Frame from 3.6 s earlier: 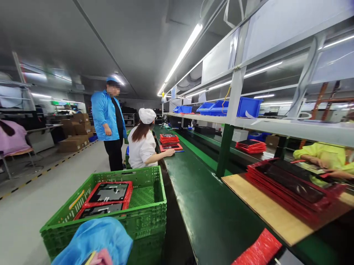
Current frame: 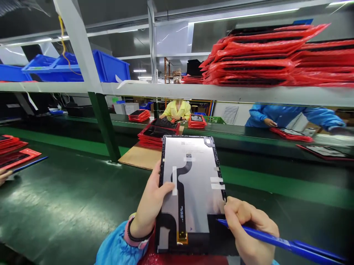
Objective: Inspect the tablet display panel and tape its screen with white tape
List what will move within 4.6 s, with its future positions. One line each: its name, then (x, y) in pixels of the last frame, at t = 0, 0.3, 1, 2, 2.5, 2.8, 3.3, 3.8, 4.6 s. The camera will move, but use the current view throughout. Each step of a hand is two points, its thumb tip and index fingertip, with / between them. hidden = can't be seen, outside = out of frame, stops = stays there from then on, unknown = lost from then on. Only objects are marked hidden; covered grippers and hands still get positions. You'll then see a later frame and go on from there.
tablet display panel: (192, 193) (191, 201) (196, 201) (206, 206) (208, 208) (206, 205) (203, 197) (196, 199) (202, 206)
blue pen: (282, 244) (286, 259) (316, 248) (293, 238) (297, 236) (303, 240) (285, 253) (286, 247) (279, 235)
left hand: (176, 181)/(168, 156) (174, 181)/(164, 158) (173, 181)/(162, 157) (175, 182)/(166, 157) (175, 182)/(166, 157) (173, 181)/(165, 158) (174, 187)/(160, 158) unknown
right hand: (225, 204)/(246, 232) (218, 211)/(244, 240) (253, 191)/(238, 199) (230, 204)/(225, 215) (229, 198)/(226, 219) (234, 195)/(224, 203) (223, 195)/(225, 200) (224, 197)/(225, 204) (225, 201)/(227, 212)

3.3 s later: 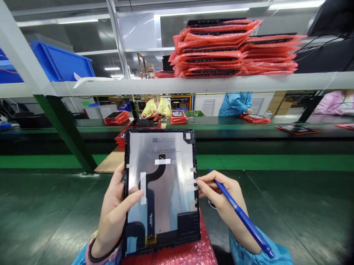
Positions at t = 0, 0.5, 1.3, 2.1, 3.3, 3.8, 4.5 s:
tablet display panel: (162, 188) (162, 193) (161, 198) (161, 197) (183, 185) (177, 183) (160, 173)
blue pen: (244, 218) (245, 213) (239, 204) (240, 199) hidden (225, 207) (230, 209)
right hand: (196, 181)/(198, 186) (196, 183)/(199, 189) (196, 187)/(200, 196) (195, 180)/(191, 187) unknown

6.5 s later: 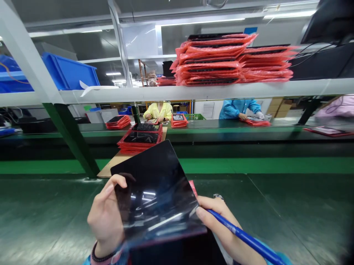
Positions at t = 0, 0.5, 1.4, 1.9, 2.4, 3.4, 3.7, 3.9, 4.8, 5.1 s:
tablet display panel: (158, 205) (162, 210) (171, 225) (182, 207) (182, 206) (179, 209) (180, 211) (183, 213) (180, 212) (180, 211)
blue pen: (243, 236) (220, 226) (262, 229) (242, 204) (231, 191) (229, 183) (229, 183) (228, 183) (223, 182) (232, 189)
left hand: (111, 184)/(119, 188) (115, 206)/(120, 212) unknown
right hand: (196, 209)/(189, 217) (184, 235)/(184, 190) (221, 241)/(223, 246) (216, 192)/(231, 196) (210, 181)/(224, 178) (199, 174)/(207, 168) (201, 172)/(208, 169) (200, 173)/(206, 168) (195, 177)/(200, 163) (202, 181)/(211, 166)

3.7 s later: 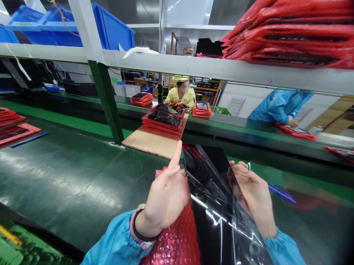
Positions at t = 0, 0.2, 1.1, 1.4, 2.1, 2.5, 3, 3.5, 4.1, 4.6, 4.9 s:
tablet display panel: (215, 202) (216, 205) (221, 204) (224, 203) (228, 204) (227, 206) (205, 190) (137, 148) (89, 139) (140, 150) (188, 196)
blue pen: (281, 193) (279, 192) (271, 189) (291, 202) (294, 206) (294, 203) (268, 147) (229, 99) (142, 52) (180, 45) (242, 182)
roll of white tape: (142, 51) (142, 51) (142, 51) (142, 51) (142, 51) (142, 51) (142, 51) (142, 51) (141, 48) (153, 44) (188, 135)
left hand: (183, 165)/(181, 143) (184, 164)/(181, 143) (203, 204)/(194, 159) (196, 196)/(189, 159) (196, 216)/(192, 159) (193, 194)/(189, 161) (165, 148)/(161, 135) (90, 134)/(76, 124) (32, 139)/(3, 140) (98, 131)/(92, 124) (145, 156)/(141, 147)
right hand: (241, 169)/(248, 168) (239, 171)/(245, 166) (234, 173)/(237, 160) (248, 180)/(255, 167) (249, 183)/(262, 159) (251, 180)/(265, 159) (240, 132)/(247, 126) (207, 89)/(208, 94) (141, 48)/(137, 42) (148, 43)/(159, 35) (195, 149)/(209, 151)

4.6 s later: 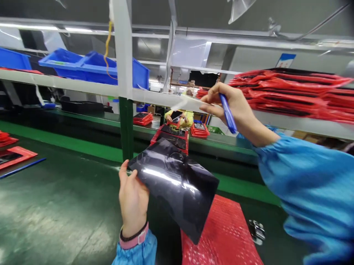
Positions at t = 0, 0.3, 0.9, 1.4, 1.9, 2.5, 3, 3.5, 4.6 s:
tablet display panel: (174, 184) (229, 233) outside outside stops
blue pen: (227, 113) (306, 226) outside outside outside outside outside outside outside
roll of white tape: (195, 102) (232, 176) (237, 230) (227, 227) (227, 236) (230, 236) (234, 240) hidden (229, 242)
left hand: (138, 167)/(129, 159) (186, 193)/(174, 181) (183, 238)/(187, 237) (210, 257)/(212, 260) (204, 252)/(206, 255) (205, 254)/(206, 261) (202, 253)/(206, 261) (199, 259)/(202, 261) outside/(197, 263)
right hand: (200, 107)/(208, 102) (250, 193)/(264, 196) (254, 254)/(267, 261) (236, 250)/(250, 262) (233, 255)/outside (211, 251)/(217, 257) (214, 253)/(225, 264) (217, 253)/(226, 261) (219, 261)/outside

